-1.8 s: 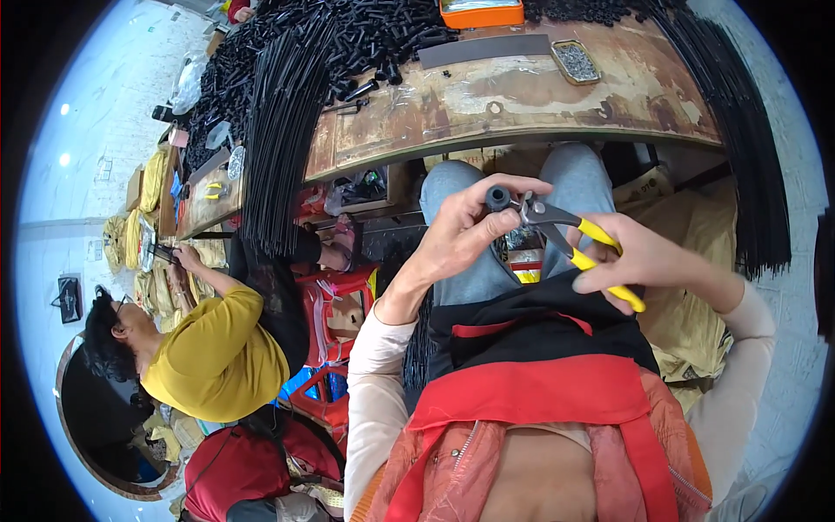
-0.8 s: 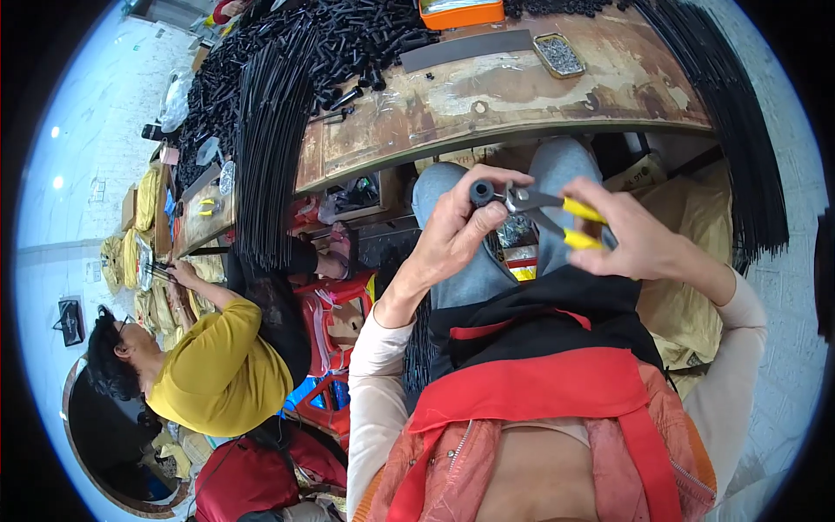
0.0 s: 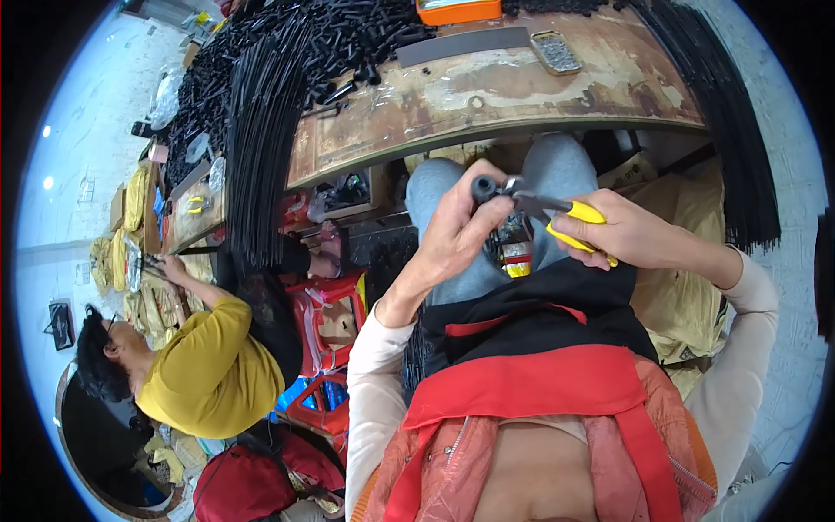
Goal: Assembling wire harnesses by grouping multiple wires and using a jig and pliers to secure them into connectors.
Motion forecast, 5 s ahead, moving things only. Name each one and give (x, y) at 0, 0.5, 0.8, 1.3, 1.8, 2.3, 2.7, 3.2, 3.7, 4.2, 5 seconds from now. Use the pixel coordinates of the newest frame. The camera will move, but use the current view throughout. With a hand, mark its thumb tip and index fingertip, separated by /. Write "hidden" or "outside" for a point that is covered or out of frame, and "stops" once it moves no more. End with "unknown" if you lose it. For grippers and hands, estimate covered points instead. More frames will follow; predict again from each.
yellow-handled pliers: (561, 215) (545, 62) (539, 57) (579, 36) (609, 169) (608, 168) (588, 174) (571, 194) (572, 207) (585, 215) (633, 62)
black rod assembly with round hub: (493, 206) (468, 176) (473, 165) (488, 215) (507, 233) (511, 231) (494, 220) (468, 205) (492, 207) (504, 213) (286, 309)
left hand: (506, 202)/(503, 198) (439, 144)/(467, 129) (456, 138)/(482, 133) (479, 189)/(511, 157) (497, 204)/(537, 169) (500, 199)/(538, 168) (479, 194)/(519, 160) (439, 161)/(488, 134) (472, 172)/(514, 188) (496, 184)/(528, 198) (193, 210)/(203, 186)
right hand: (553, 226)/(570, 246) (569, 70)/(558, 57) (562, 63)/(553, 51) (557, 53)/(555, 61) (544, 211)/(538, 199) (546, 210)/(540, 198) (523, 204)/(519, 195) (569, 210)/(570, 207) (572, 214)/(582, 229) (588, 241)/(593, 234) (637, 66)/(641, 54)

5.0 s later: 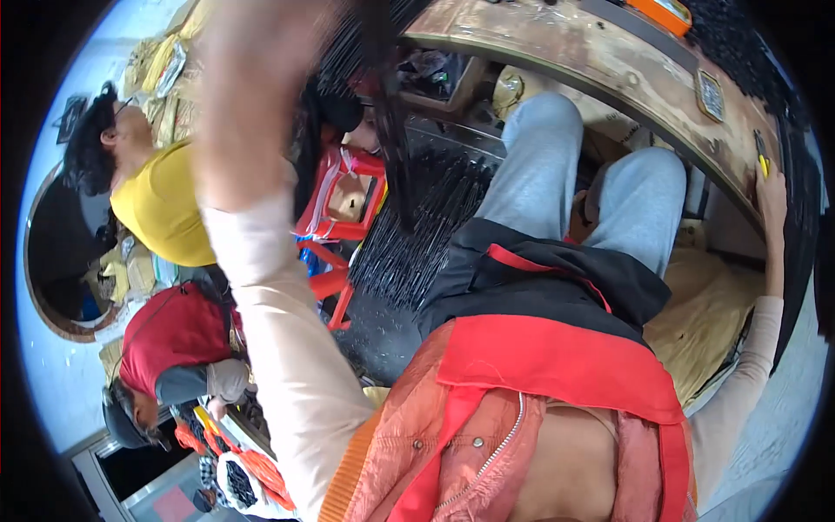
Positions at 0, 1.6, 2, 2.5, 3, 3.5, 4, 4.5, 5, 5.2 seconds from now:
small bunch of thin black rods: hidden hidden (814, 253) hidden hidden outside outside (716, 83) (720, 102) (715, 96)
left hand: outside (596, 212)/(611, 205) (586, 207)/(601, 198) (671, 244)/(682, 241) (746, 66)/(744, 84) outside outside/(673, 2) (710, 89)/(720, 124) (723, 81)/(735, 113) (713, 79)/(725, 107)
right hand: (763, 164)/(770, 159) (805, 242)/(807, 245) unknown

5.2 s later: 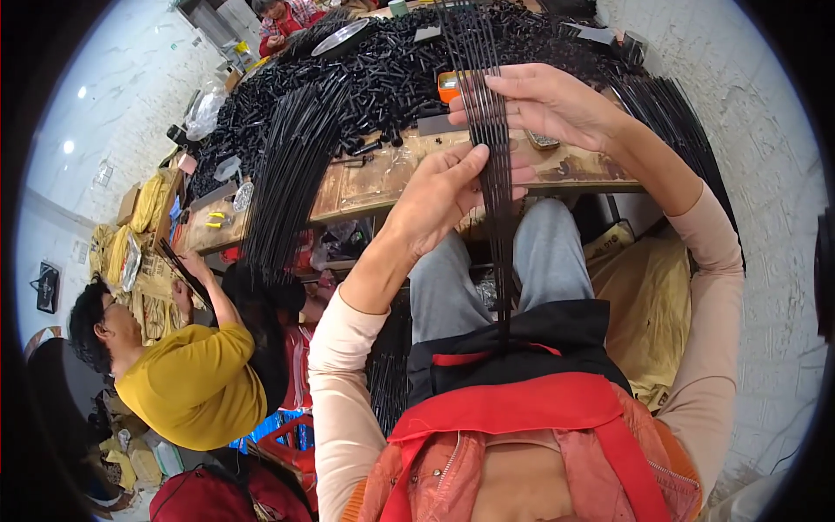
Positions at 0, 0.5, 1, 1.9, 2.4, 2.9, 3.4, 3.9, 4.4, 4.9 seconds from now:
small bunch of thin black rods: (493, 157) (472, 141) (451, 167) (467, 159) (453, 122) (457, 144) (458, 156) (456, 153) (457, 151) (459, 159)
thin silver wire: hidden hidden hidden hidden hidden hidden hidden hidden (468, 87) (475, 107)
left hand: (485, 147)/(512, 152) (429, 147)/(461, 137) (414, 126)/(427, 124) (462, 161)/(468, 143) (473, 168)/(477, 130) (458, 138)/(459, 114) (450, 125)/(454, 115) (451, 126)/(456, 115) (455, 123)/(457, 108) (457, 126)/(462, 115)
right hand: (490, 75)/(458, 89) (459, 144)/(448, 141) (451, 186)/(444, 185) (469, 164)/(451, 152) (474, 84)/(475, 83) (470, 71)/(467, 70) (495, 124)/(458, 105) (475, 71)/(472, 69) (488, 93)/(472, 81) (509, 128)/(468, 104)

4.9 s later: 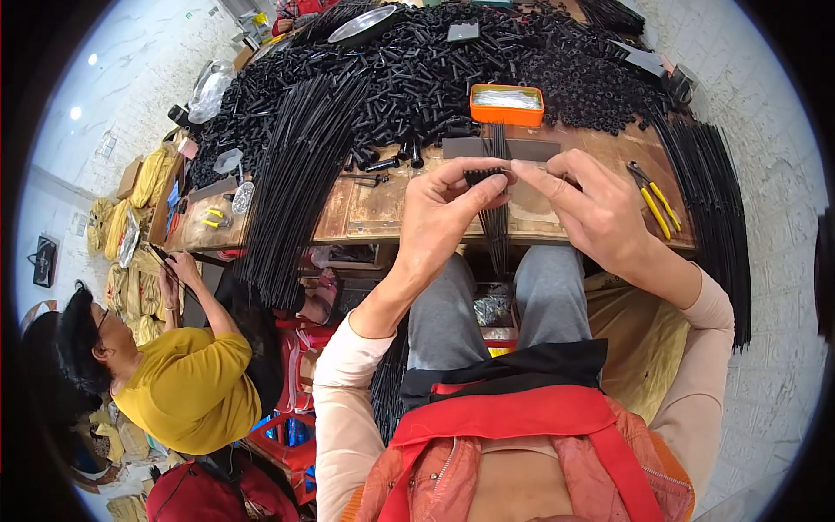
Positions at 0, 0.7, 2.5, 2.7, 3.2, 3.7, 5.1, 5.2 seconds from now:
thin silver wire: (524, 164) (521, 169) (509, 181) (504, 181) (485, 180) (494, 193) (524, 184) (527, 186)
left hand: (497, 181)/(505, 165) (505, 183)/(513, 164) (493, 195)/(508, 170) (488, 195)/(504, 171) (486, 236)/(494, 215) (498, 216)/(508, 198) (485, 197)/(503, 178) (484, 196)/(504, 179)
right hand: (558, 193)/(520, 165) (562, 196)/(532, 158) (570, 201)/(542, 172) (570, 206)/(538, 174) (561, 141)/(543, 115) (548, 193)/(519, 171) (571, 195)/(560, 178) (571, 196)/(560, 177)

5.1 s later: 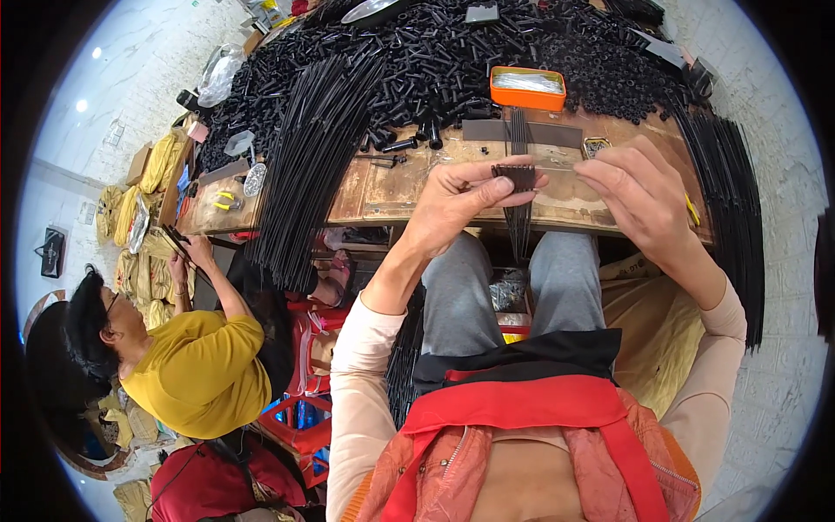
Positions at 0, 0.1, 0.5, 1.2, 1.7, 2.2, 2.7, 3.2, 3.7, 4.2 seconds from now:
small bunch of thin black rods: (518, 211) (520, 212) (522, 214) (522, 207) (519, 205) (521, 194) (515, 235) stops
thin silver wire: (551, 168) (554, 170) (541, 170) (536, 260) (515, 260) (524, 231) (480, 359) (481, 360) (496, 361) (501, 359)
thin silver wire: hidden hidden hidden hidden hidden (513, 70) (532, 118) stops
left hand: (510, 179)/(528, 161) (509, 179)/(529, 162) (512, 182)/(531, 165) (514, 238)/(544, 191) (501, 216)/(545, 182) (523, 239)/(550, 186) (498, 221)/(544, 196) stops
right hand: (598, 182)/(589, 163) (599, 183)/(589, 163) (582, 184)/(567, 163) (538, 82)/(538, 81) (529, 78)/(530, 75) (532, 69)/(527, 67) (556, 130)/(542, 117) (550, 130)/(538, 120) (548, 123)/(545, 117) (546, 122)/(541, 116)

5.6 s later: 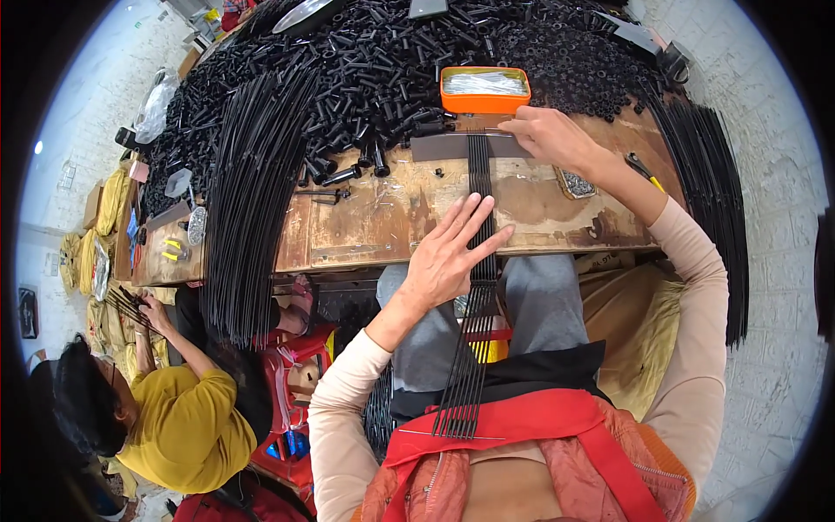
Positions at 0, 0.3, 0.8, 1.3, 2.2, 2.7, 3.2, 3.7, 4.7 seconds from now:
small bunch of thin black rods: hidden (481, 278) (482, 277) (482, 277) (482, 276) hidden hidden (479, 279) (543, 297)
thin silver wire: hidden (456, 436) (465, 436) (465, 437) (466, 437) hidden hidden (477, 404) hidden
thin silver wire: (488, 133) (485, 133) (483, 131) (477, 129) (476, 129) (477, 129) (480, 132) (469, 133) hidden
right hand: (520, 136)/(503, 124) (516, 134)/(502, 124) (512, 131)/(504, 125) (499, 128)/(493, 121) (497, 129)/(491, 120) (507, 130)/(499, 123) (517, 128)/(508, 124) (546, 258)/(500, 184) (579, 234)/(584, 210)

